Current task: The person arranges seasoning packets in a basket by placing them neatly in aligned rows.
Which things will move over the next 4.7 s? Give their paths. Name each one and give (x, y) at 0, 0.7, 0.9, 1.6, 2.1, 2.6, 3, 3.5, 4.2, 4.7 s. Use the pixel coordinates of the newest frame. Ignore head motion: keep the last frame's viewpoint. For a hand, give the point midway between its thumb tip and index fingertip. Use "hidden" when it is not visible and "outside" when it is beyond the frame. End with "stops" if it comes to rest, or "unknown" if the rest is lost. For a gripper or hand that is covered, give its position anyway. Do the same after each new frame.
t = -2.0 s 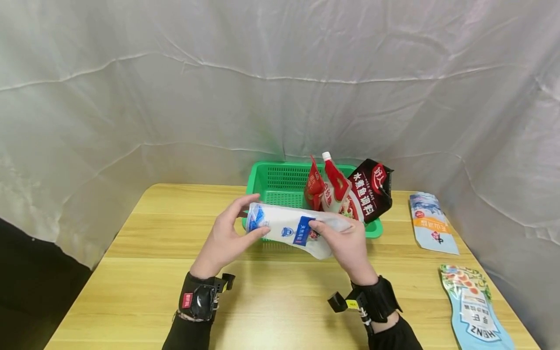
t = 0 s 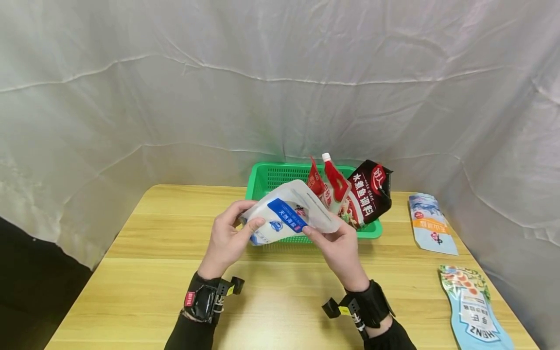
white salt pouch with blue stripe: (289, 213) (292, 210) (293, 209) (301, 186) (298, 187) (296, 191) (293, 194) (292, 194) (298, 196) (299, 197)
left hand: (264, 214) (269, 214) (272, 214) (266, 217) (270, 229) stops
right hand: (310, 219) (311, 216) (313, 214) (315, 192) (309, 196) (304, 195) (301, 194) (299, 198) (306, 202) (342, 197)

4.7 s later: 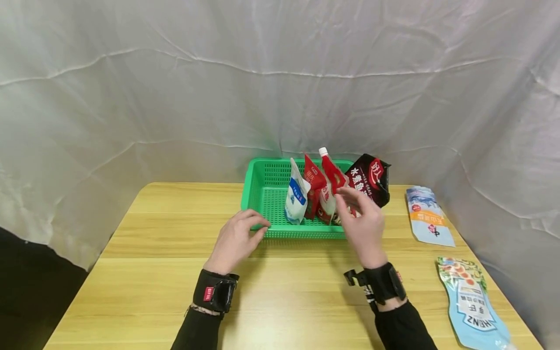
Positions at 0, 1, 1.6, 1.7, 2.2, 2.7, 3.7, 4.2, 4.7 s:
light blue salt pouch with orange stripe: (428, 217) (428, 217) (425, 214) (425, 213) (418, 217) (414, 221) (415, 226) (413, 214) (367, 209)
right hand: (341, 193) (443, 201) (435, 218) (433, 219) (427, 223) (419, 222) (431, 219) (424, 211) (378, 207)

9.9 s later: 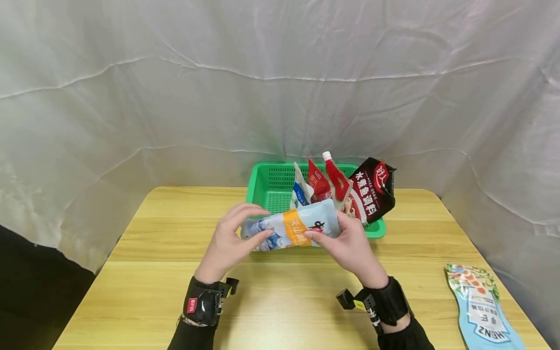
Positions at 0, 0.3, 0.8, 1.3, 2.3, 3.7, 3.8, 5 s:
light blue salt pouch with orange stripe: (291, 227) (291, 231) (290, 230) (288, 217) (290, 212) (277, 194) (278, 195) (280, 198)
left hand: (273, 225) (279, 229) (277, 227) (268, 218) (271, 214) (267, 233) stops
right hand: (310, 226) (306, 228) (305, 227) (312, 219) (306, 216) (283, 197) stops

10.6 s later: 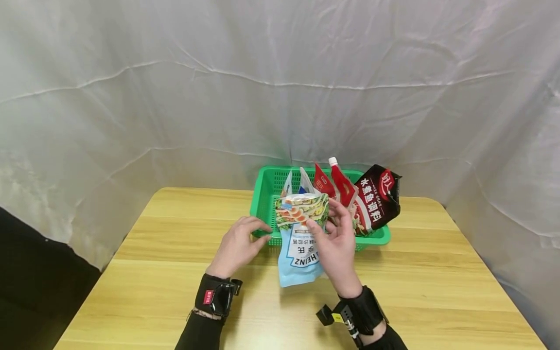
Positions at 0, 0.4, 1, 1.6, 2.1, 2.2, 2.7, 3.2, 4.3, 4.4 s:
light blue Heinz salad dressing pouch: (301, 239) (300, 241) (294, 250) (292, 250) (290, 235) (288, 233) (290, 234) (293, 243) (291, 241) (291, 239)
left hand: (272, 235) (271, 219) (284, 232) (283, 228) (268, 216) (266, 214) (267, 216) (276, 231) stops
right hand: (321, 211) (315, 213) (294, 227) (298, 225) (304, 231) (305, 232) (307, 234) (312, 242) (311, 232) (312, 230)

